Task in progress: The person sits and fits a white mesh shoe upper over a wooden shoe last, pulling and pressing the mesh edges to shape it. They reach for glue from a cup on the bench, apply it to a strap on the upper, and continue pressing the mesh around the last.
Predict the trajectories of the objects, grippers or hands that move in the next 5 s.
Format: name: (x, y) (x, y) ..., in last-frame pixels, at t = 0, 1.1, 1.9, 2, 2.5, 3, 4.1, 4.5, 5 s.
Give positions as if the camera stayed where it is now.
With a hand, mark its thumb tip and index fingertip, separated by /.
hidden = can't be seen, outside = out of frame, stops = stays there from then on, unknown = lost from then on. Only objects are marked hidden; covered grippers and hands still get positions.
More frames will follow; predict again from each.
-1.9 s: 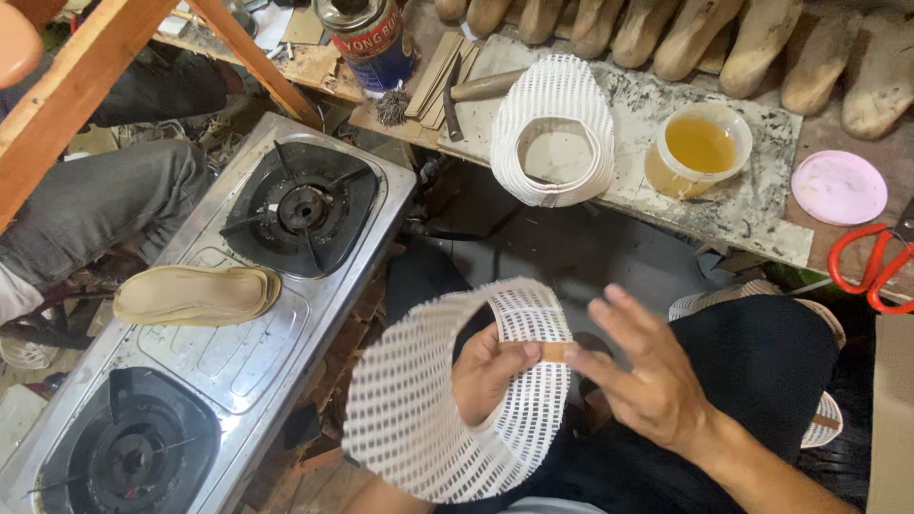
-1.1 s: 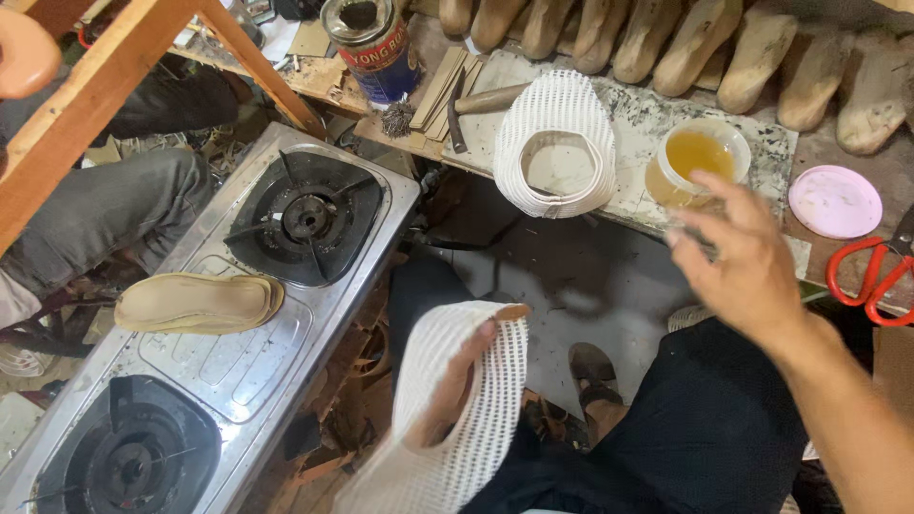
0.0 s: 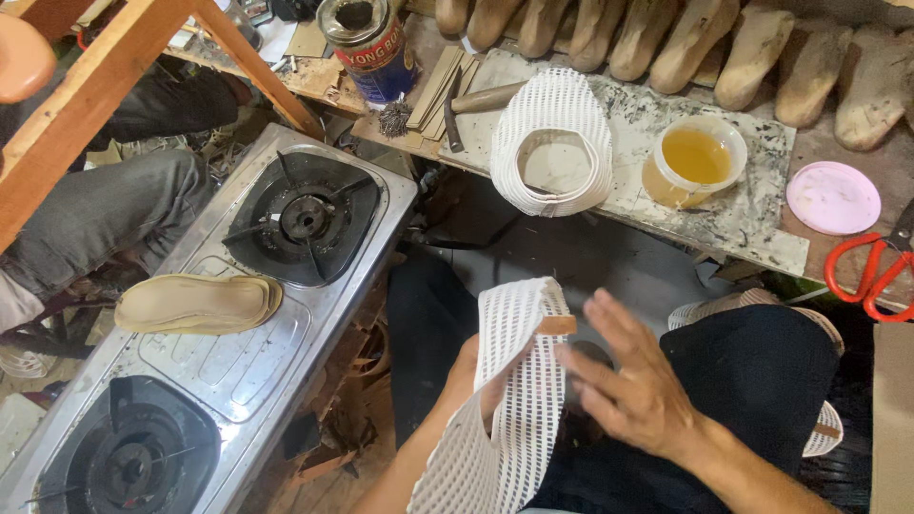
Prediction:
white mesh shoe upper with brown tab: (503, 400) (496, 403) (474, 394) (478, 395) (507, 403) (489, 399) (467, 406) (475, 407) (522, 385)
left hand: (526, 340)/(538, 336) (523, 356)/(532, 316) (492, 331)/(514, 319) (494, 328)/(518, 318) (517, 342)/(538, 342) (504, 335)/(532, 337) (504, 353)/(520, 367) (514, 351)/(532, 358) (578, 338)/(596, 344)
right hand: (577, 383)/(558, 348) (572, 365)/(576, 290) (686, 201)/(703, 205) (661, 255)/(667, 245) (581, 356)/(561, 324) (588, 376)/(555, 359) (654, 195)/(683, 149) (679, 194)/(697, 196) (636, 365)/(605, 334)

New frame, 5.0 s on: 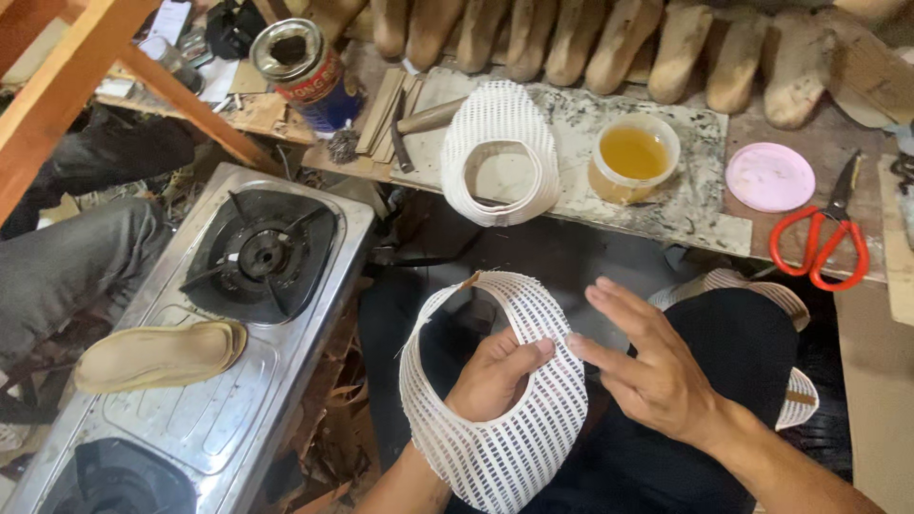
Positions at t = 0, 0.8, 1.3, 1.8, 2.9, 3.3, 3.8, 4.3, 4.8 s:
white mesh shoe upper with brown tab: (497, 397) (496, 402) (488, 394) (494, 405) (497, 411) (480, 402) (472, 390) (480, 395) (472, 429)
left hand: (546, 343)/(564, 346) (541, 339)/(565, 349) (522, 326)/(544, 328) (533, 369)/(551, 384) (534, 378)/(559, 384) (513, 356)/(539, 369) (524, 372)/(547, 362) (531, 385)/(552, 368) (504, 366)/(521, 386)
right hand: (606, 362)/(570, 336) (612, 377)/(590, 364) (575, 400)/(571, 335) (610, 195)/(631, 153) (606, 397)/(571, 379) (603, 404)/(586, 392) (593, 384)/(578, 355) (594, 377)/(565, 349) (604, 360)/(575, 334)

